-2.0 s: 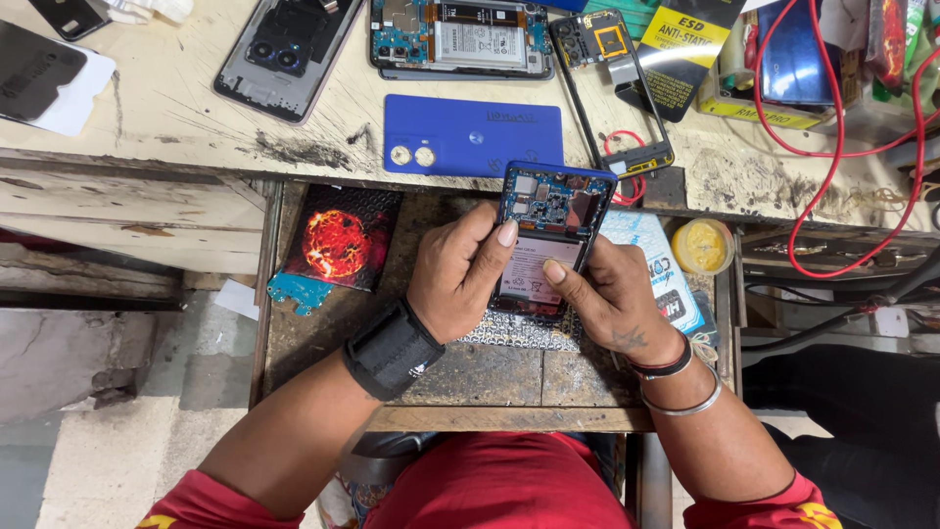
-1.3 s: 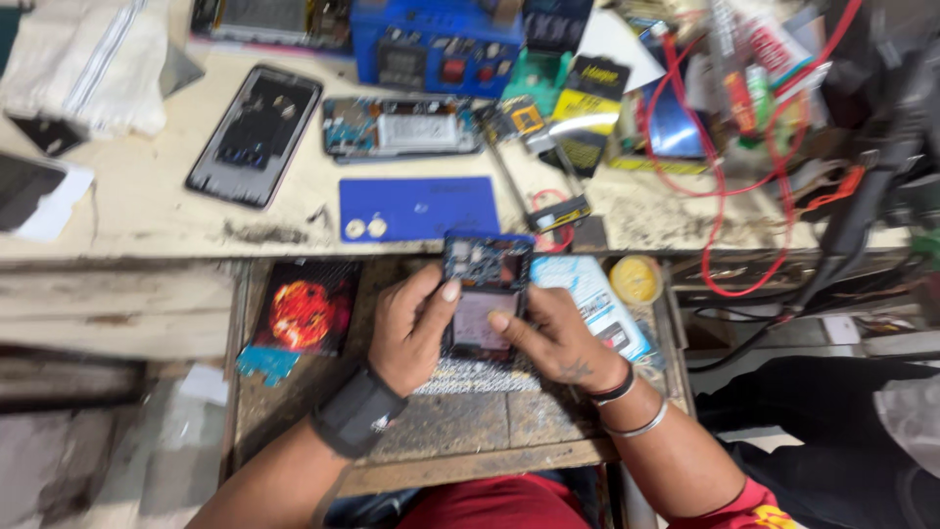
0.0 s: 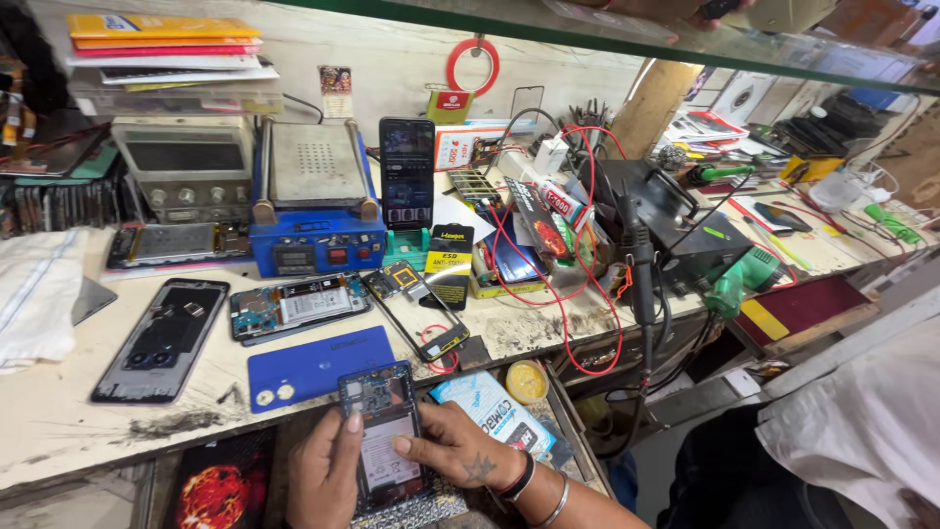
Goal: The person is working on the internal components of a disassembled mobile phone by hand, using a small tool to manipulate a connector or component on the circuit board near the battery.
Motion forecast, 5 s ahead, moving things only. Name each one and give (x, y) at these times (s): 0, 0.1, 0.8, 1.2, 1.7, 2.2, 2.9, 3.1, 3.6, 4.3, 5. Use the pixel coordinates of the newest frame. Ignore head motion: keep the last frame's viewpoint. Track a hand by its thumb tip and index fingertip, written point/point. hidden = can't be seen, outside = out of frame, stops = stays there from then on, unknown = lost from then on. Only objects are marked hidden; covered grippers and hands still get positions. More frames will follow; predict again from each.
right hand: (399, 441)/(381, 422) (399, 444)/(382, 427) (398, 437)/(383, 424) (395, 445)/(377, 425) (397, 440)/(380, 426) (393, 450)/(371, 430) (401, 441)/(381, 422) (400, 440)/(378, 424) (397, 447)/(376, 424) (404, 424)/(391, 413) (408, 441)/(407, 418)

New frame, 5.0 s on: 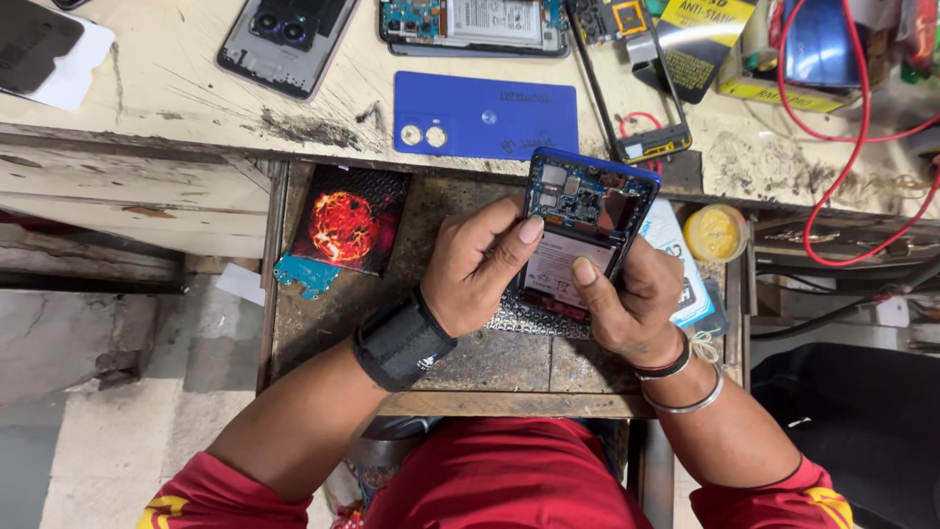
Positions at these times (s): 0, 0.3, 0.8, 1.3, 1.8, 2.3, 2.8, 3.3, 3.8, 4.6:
opened blue phone with exposed circuit board and white battery: (579, 235) (576, 237) (567, 236) (565, 243) (567, 242) (554, 242) (560, 250) (554, 243) (556, 219) (594, 197)
left hand: (537, 222)/(555, 207) (533, 223)/(553, 211) (539, 206)/(529, 233) (534, 218)/(561, 219) (550, 231)/(570, 211) (536, 221)/(567, 203) (542, 228)/(568, 206) (539, 220)/(561, 204) (538, 206)/(547, 192) (544, 212)/(543, 176)
right hand: (580, 258)/(587, 229) (577, 259)/(586, 231) (577, 256)/(586, 238) (582, 265)/(574, 228) (594, 254)/(577, 245) (896, 354)/(785, 304) unknown

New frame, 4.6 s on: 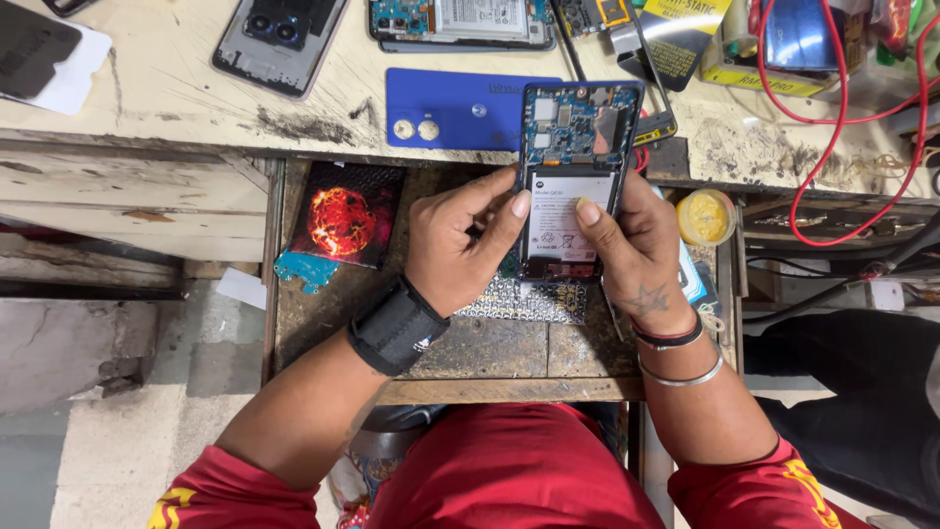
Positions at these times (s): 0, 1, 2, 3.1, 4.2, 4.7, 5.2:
opened blue phone with exposed circuit board and white battery: (573, 184) (560, 194) (568, 191) (565, 204) (580, 224) stops
left hand: (524, 200)/(522, 165) (526, 202)/(507, 207) (522, 201)/(510, 195) (524, 218)/(501, 222) (528, 236)/(511, 232) (528, 235)/(516, 231) (517, 223)/(513, 231)
right hand: (582, 206)/(573, 176) (575, 211)/(571, 196) (584, 210)/(579, 198) (578, 224)/(567, 194) (592, 231)/(581, 189) (597, 231)/(584, 199) (590, 224)/(582, 203)

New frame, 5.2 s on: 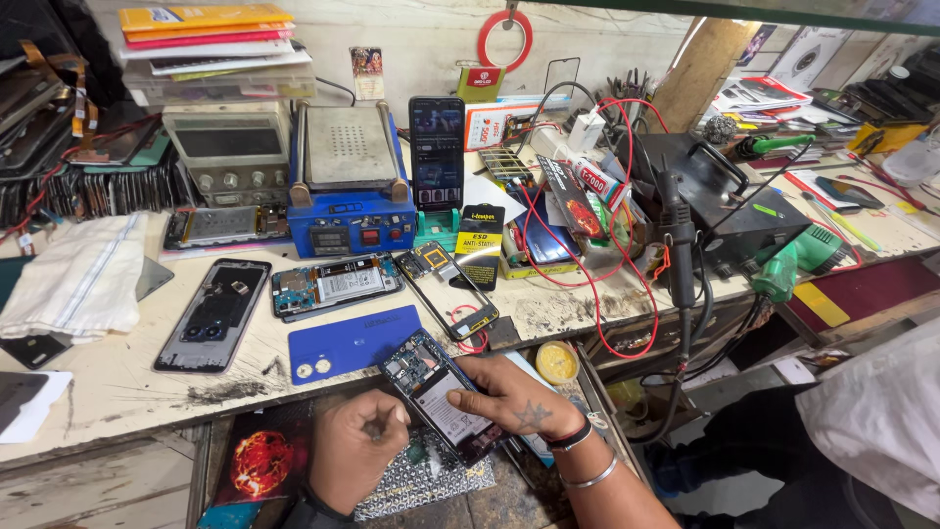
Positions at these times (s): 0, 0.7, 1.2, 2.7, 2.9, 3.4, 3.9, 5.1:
opened blue phone with exposed circuit board and white battery: (441, 397) (441, 387) (431, 383) (421, 380) (421, 380) (423, 382) (425, 390) (422, 391)
left hand: (403, 412)/(402, 419) (414, 400)/(405, 400) (404, 392)/(392, 392) (390, 388)/(381, 391) (394, 384)/(382, 383) (394, 392)/(388, 393) (399, 404)/(387, 410) (409, 425)/(395, 412)
right hand: (447, 394)/(443, 382) (446, 390)/(432, 371) (436, 383)/(435, 376) (429, 392)/(436, 383) (429, 388)/(442, 385) (432, 388)/(435, 382) (429, 392)/(433, 388) (438, 407)/(433, 383)

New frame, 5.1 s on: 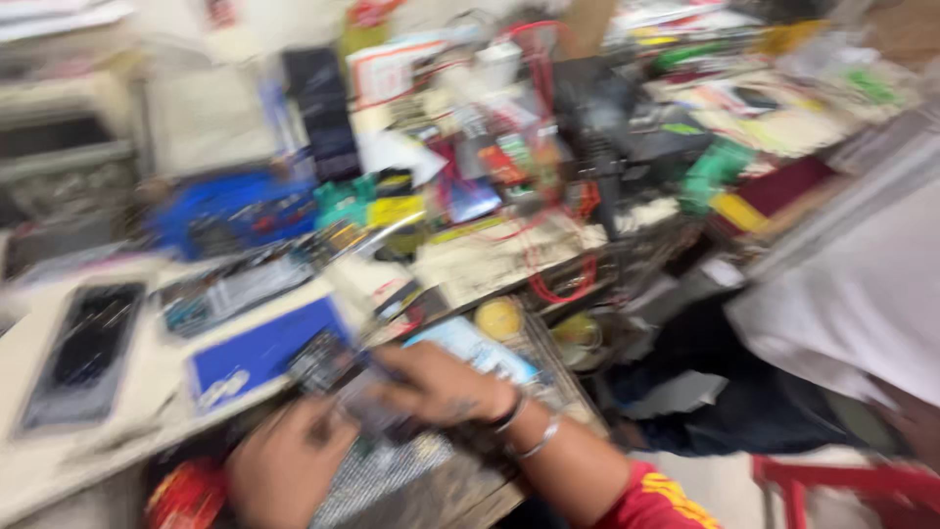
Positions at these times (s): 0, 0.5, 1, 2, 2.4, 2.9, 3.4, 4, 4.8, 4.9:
opened blue phone with exposed circuit board and white battery: (352, 385) (355, 385) (372, 379) (360, 382) (361, 374) (354, 377) (349, 373) (348, 369) (334, 387) (335, 386)
right hand: (373, 399)/(365, 374) (384, 405)/(396, 396) (394, 387)/(388, 367) (377, 387)/(359, 367) (377, 378)/(361, 362) (369, 384)/(364, 370) (363, 384)/(372, 374) (360, 383)/(374, 373) (360, 413)/(366, 396) (361, 414)/(360, 390)

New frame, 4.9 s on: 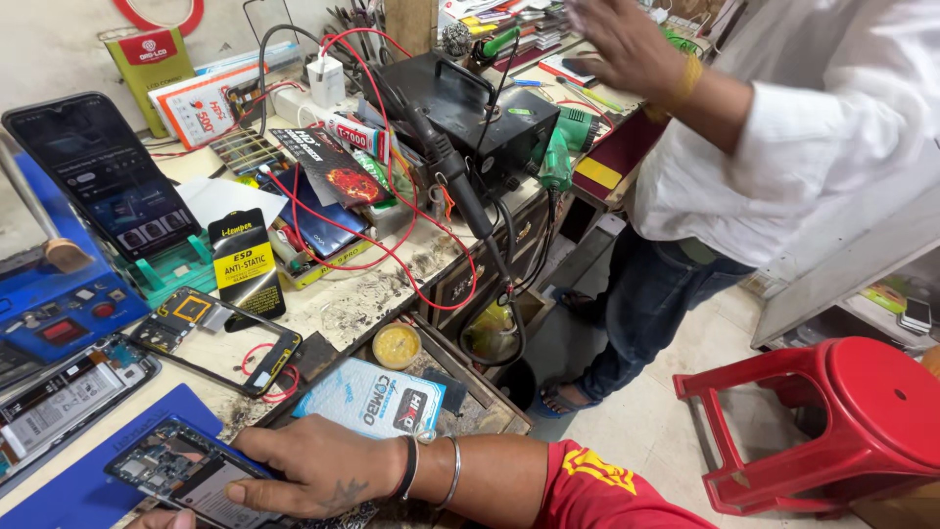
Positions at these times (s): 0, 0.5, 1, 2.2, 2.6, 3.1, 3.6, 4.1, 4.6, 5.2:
opened blue phone with exposed circuit board and white battery: (198, 479) (201, 478) (194, 484) (214, 474) (213, 463) (215, 455) (213, 453) (234, 413) (231, 415) (218, 450)
left hand: (190, 494)/(192, 495) (179, 510)/(183, 517) (179, 509)/(172, 516) outside outside (172, 515)/(166, 525) (170, 516)/outside outside outside/(130, 517) (181, 511)/(176, 500)
right hand: (238, 500)/(237, 469) (239, 497)/(234, 458) (228, 501)/(245, 469) (244, 462)/(221, 450) (246, 451)/(229, 435) (243, 452)/(238, 431) (233, 459)/(231, 433) (248, 420)/(252, 408) (252, 418)/(252, 410) (247, 450)/(244, 428)

